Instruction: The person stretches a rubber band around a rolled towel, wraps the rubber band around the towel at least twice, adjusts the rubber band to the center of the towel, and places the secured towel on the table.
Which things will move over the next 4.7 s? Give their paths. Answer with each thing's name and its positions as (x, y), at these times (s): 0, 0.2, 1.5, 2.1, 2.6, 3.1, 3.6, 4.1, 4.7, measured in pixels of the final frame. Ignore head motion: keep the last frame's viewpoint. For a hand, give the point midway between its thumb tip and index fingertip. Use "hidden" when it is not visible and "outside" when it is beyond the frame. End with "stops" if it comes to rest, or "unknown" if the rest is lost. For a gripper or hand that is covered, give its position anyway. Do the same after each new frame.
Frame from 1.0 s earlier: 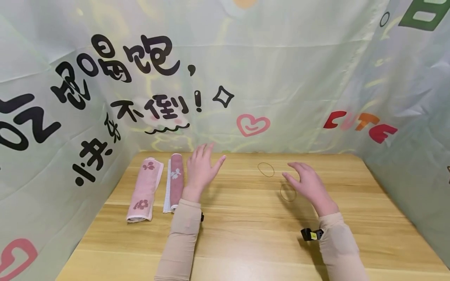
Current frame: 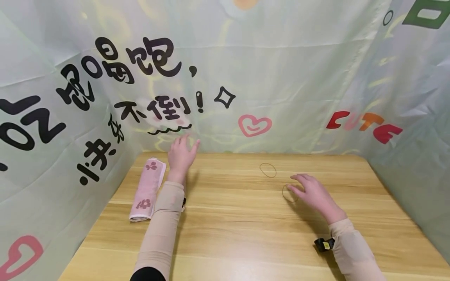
left hand: (196, 136) (194, 135) (186, 156) (182, 160) (180, 160) (185, 160) (191, 162) (194, 162) (202, 163)
right hand: (294, 182) (294, 183) (297, 189) (298, 190) (301, 192) (303, 194) (304, 194) (306, 192) (307, 189)

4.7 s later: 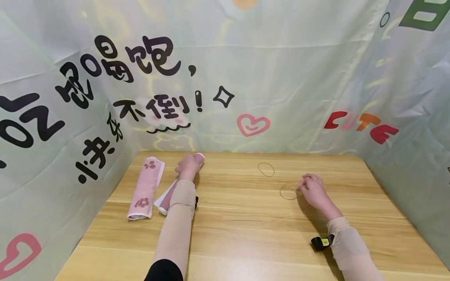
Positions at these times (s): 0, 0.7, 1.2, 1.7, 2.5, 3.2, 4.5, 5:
dark pink rolled towel: (177, 185) (182, 184) (189, 183) (198, 181) (202, 181) (204, 181) (209, 181) (216, 180)
thin rubber band: (289, 191) (291, 190) (292, 190) (293, 188) (294, 184) (292, 182) (266, 177) (258, 174)
left hand: (201, 162) (207, 159) (212, 160) (219, 160) (223, 161) (225, 161) (232, 162) (239, 163)
right hand: (305, 188) (305, 186) (306, 184) (304, 183) (300, 176) (301, 177) (267, 168) (260, 167)

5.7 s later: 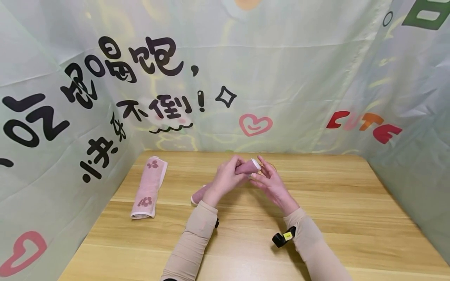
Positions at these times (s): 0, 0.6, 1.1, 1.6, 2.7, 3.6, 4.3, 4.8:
dark pink rolled towel: (226, 181) (230, 181) (232, 181) (235, 180) (237, 179) (240, 176) (238, 176) (235, 175)
left hand: (251, 170) (255, 174) (256, 178) (256, 175) (255, 176) (258, 171) (252, 171) (249, 169)
right hand: (260, 166) (262, 163) (258, 165) (258, 169) (261, 172) (265, 170) (259, 169) (254, 173)

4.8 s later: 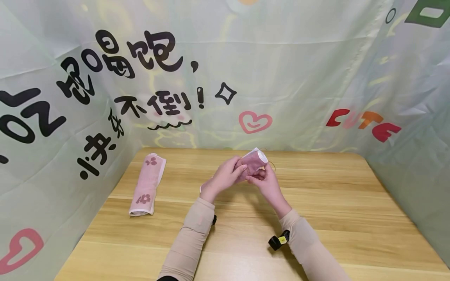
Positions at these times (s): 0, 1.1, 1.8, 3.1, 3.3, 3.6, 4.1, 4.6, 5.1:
dark pink rolled towel: (235, 173) (217, 169) (223, 166) (229, 173) stops
thin rubber band: (251, 176) (239, 177) (257, 170) (252, 168) (251, 168) (251, 167) (247, 168) stops
left hand: (248, 166) (230, 158) (234, 156) (249, 166) stops
right hand: (253, 170) (245, 187) (266, 158) (262, 159) (261, 159) (261, 158) (254, 163) (252, 171) (254, 171)

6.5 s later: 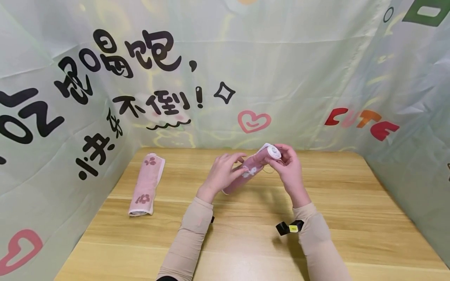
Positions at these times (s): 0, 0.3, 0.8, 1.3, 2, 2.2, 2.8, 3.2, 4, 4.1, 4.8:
dark pink rolled towel: (250, 169) (268, 170) (264, 173) (252, 188) (252, 188) (253, 188) (253, 189) (254, 185) (254, 183) stops
thin rubber band: (262, 158) (275, 157) (262, 159) (234, 183) (234, 183) (234, 184) (234, 185) (237, 176) (238, 174) stops
left hand: (250, 164) (251, 164) (246, 158) (235, 157) (232, 178) (232, 181) (230, 184) (234, 175) (237, 171) stops
right hand: (275, 154) (289, 147) (266, 156) (249, 169) (247, 177) (246, 178) (242, 180) (242, 177) (243, 176) (243, 176) (247, 177)

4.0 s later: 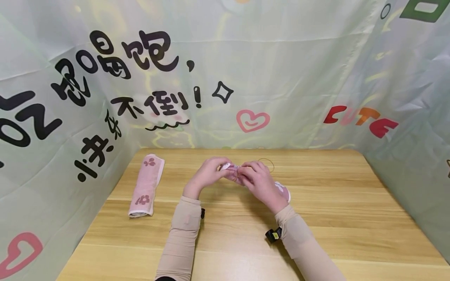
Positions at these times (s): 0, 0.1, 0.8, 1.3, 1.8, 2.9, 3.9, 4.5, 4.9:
thin rubber band: (238, 173) (237, 173) (240, 173) (242, 173) (238, 172) (240, 172) (243, 173) (246, 171) (248, 172)
right hand: (242, 175) (242, 175) (246, 177) (249, 179) (242, 178) (247, 181) (248, 174) (251, 170) (252, 171)

